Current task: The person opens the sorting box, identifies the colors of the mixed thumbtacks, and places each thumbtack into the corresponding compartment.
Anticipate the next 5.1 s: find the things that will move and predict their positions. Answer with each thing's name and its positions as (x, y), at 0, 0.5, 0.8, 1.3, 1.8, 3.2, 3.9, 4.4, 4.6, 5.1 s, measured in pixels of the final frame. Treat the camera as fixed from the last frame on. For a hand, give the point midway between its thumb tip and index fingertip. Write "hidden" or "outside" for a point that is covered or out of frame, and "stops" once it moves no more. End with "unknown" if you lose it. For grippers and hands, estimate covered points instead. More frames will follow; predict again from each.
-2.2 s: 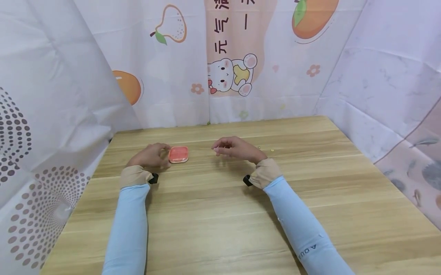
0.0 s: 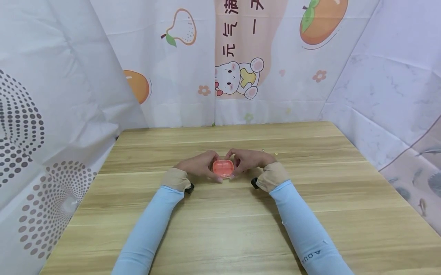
right hand: (232, 169) (232, 169) (231, 169) (231, 168) (233, 167) (233, 158) (233, 151) (232, 149) (232, 148) (245, 149)

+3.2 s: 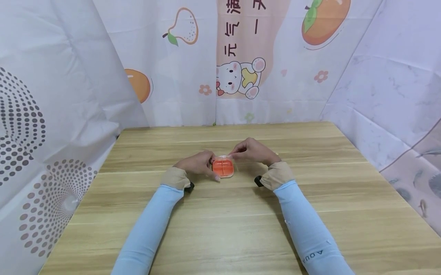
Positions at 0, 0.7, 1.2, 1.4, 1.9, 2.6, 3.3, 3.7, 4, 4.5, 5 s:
right hand: (234, 158) (234, 151) (233, 149) (233, 148) (246, 149) (259, 149) (268, 153) (269, 154) (269, 154) (270, 135) (273, 133)

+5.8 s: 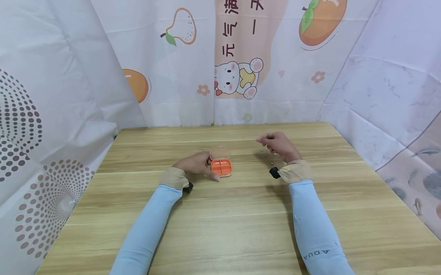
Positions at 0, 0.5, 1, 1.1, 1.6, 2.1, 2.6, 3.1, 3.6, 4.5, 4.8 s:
pink thumbtack: (258, 141) (254, 144) (249, 147) (248, 147) (244, 150) (238, 154) (234, 154) (228, 155) (224, 157) (217, 160) (216, 161)
right hand: (263, 139) (260, 143) (255, 147) (254, 147) (249, 149) (243, 152) (239, 153) (232, 156) (227, 158) (221, 161) (220, 163)

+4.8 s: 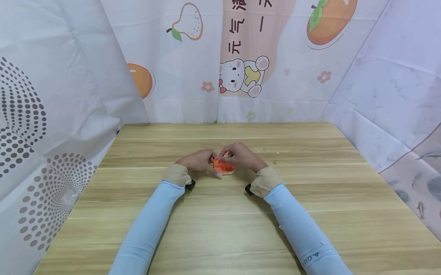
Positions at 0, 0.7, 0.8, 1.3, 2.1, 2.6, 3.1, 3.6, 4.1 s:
right hand: (223, 161) (223, 162) (223, 162) (225, 163) (235, 160) (240, 158) (247, 156) (254, 151) (261, 149)

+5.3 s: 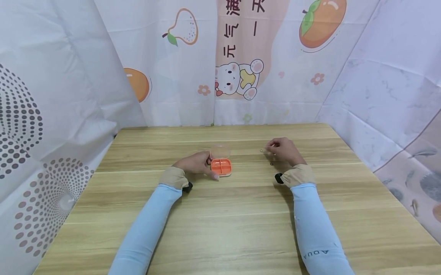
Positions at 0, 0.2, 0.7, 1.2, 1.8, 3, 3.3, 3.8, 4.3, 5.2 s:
yellow thumbtack: (274, 154) (274, 154) (274, 154) (274, 154) (274, 154) (275, 143) (272, 145) (267, 147) (262, 149) (250, 151)
right hand: (271, 148) (273, 148) (278, 150) (280, 153) (280, 153) (280, 145) (279, 146) (273, 146) (267, 148) (256, 151)

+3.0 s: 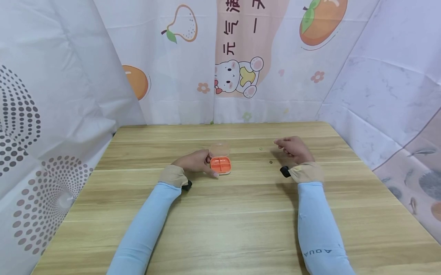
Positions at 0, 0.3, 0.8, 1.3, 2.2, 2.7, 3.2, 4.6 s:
yellow thumbtack: (275, 141) (272, 144) (267, 145) (262, 147) (250, 150) (246, 151) (242, 152) (232, 156)
right hand: (280, 143) (278, 144) (273, 145) (267, 147) (256, 149) (251, 151) (248, 152) (236, 157)

